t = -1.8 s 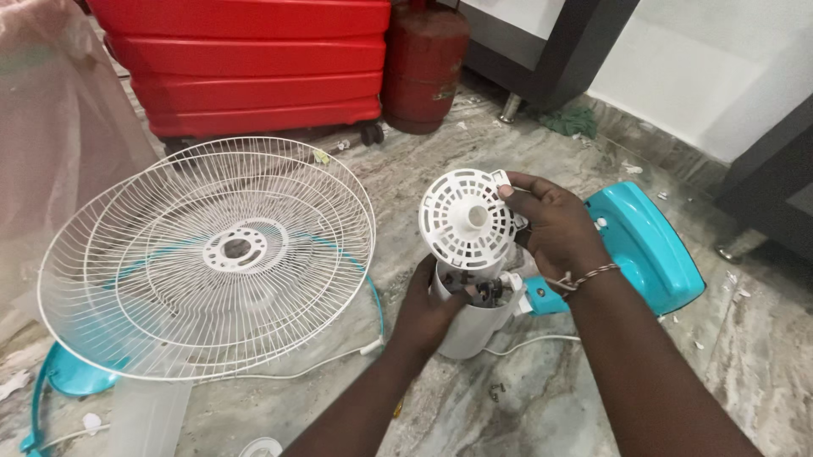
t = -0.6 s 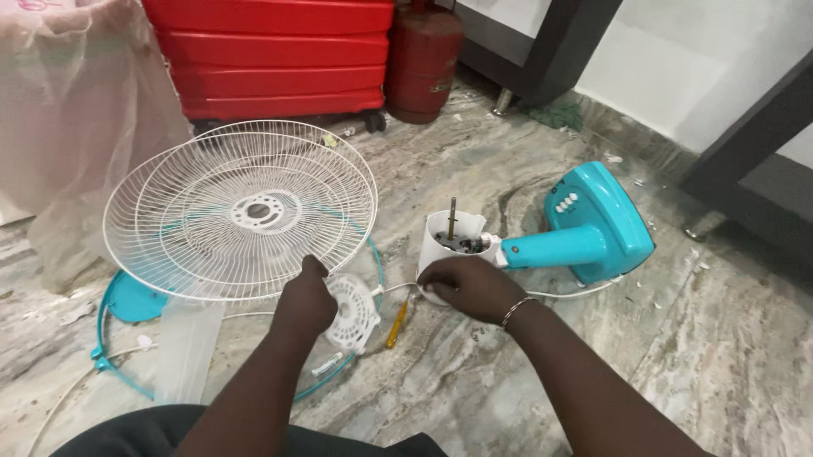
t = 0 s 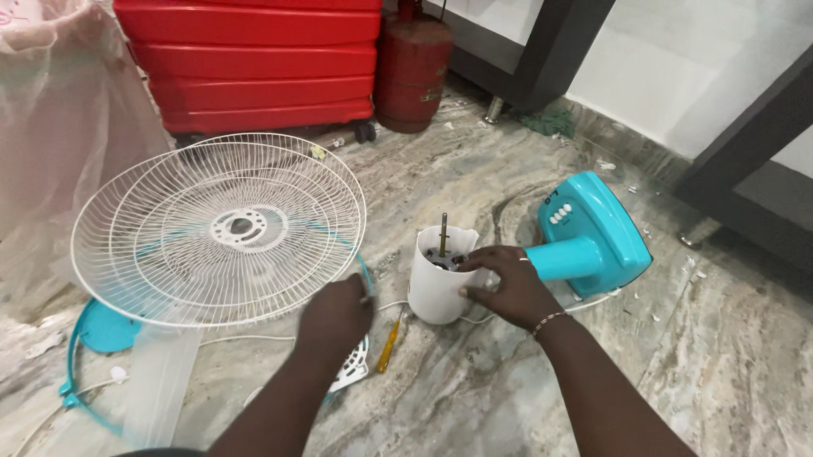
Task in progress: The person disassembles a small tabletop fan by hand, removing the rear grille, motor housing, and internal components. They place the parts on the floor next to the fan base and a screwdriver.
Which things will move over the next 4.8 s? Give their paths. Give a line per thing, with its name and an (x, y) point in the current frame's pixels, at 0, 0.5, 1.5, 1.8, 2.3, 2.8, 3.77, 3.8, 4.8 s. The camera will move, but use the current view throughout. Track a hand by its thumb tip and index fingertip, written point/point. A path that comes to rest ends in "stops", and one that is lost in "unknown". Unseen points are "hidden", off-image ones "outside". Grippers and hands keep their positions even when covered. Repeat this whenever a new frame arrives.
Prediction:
white cylindrical motor housing: (442, 279) (448, 264) (449, 274) (433, 242) (408, 208) (414, 214) (392, 142) stops
teal fan base with attached motor: (584, 248) (590, 245) (597, 242) (631, 253) (594, 246) (578, 244) (582, 256) (582, 256) (569, 303)
left hand: (367, 303)/(358, 297) (474, 301)/(418, 242) (468, 314)/(424, 246) (450, 289)/(403, 234) (422, 240)/(369, 198) (398, 237)/(374, 227) (442, 309)/(435, 260) (443, 304)/(438, 256) (422, 272)/(412, 227)
right hand: (464, 292)/(465, 270) (476, 268)/(472, 271) (493, 200)/(487, 210) (558, 170)/(549, 177) (477, 206)/(472, 214) (429, 256)/(434, 259) (572, 235)/(619, 216) (579, 238)/(636, 217) (584, 265)/(605, 275)

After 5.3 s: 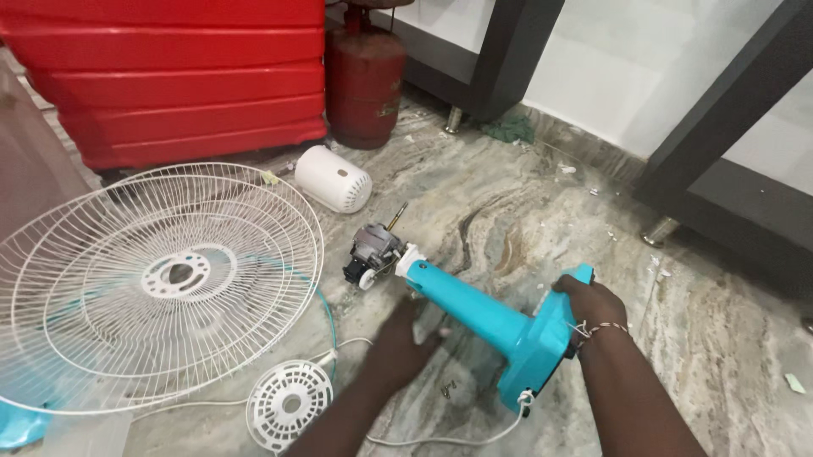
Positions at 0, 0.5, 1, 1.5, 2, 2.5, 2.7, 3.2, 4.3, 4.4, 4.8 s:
teal fan base with attached motor: (531, 343) (467, 345) (413, 300) (415, 298) (419, 286) (425, 285) (428, 284) (426, 278) (425, 282) (423, 282) (404, 294)
yellow screwdriver: (351, 392) (351, 392) (351, 392) (351, 392) (351, 392) (351, 392) (351, 392) hidden (378, 328) (373, 298) (336, 279)
left hand: (445, 334)/(419, 299) (492, 410)/(442, 319) (383, 312)/(365, 264) (386, 302)/(373, 258) (375, 275)/(349, 256) (345, 309)/(337, 289) (330, 306)/(319, 290) (353, 368)/(358, 360) (372, 346)/(365, 322) (374, 313)/(366, 291) (341, 294)/(337, 274)
right hand: (557, 280)/(559, 294) (522, 282)/(517, 288) (486, 268)/(484, 276) (461, 296)/(482, 268) (460, 293)/(485, 283) (468, 290)/(491, 279) (469, 289)/(493, 279) (497, 305)/(498, 276) (491, 293)/(505, 261) (477, 282)/(494, 248) (394, 262)/(403, 200)

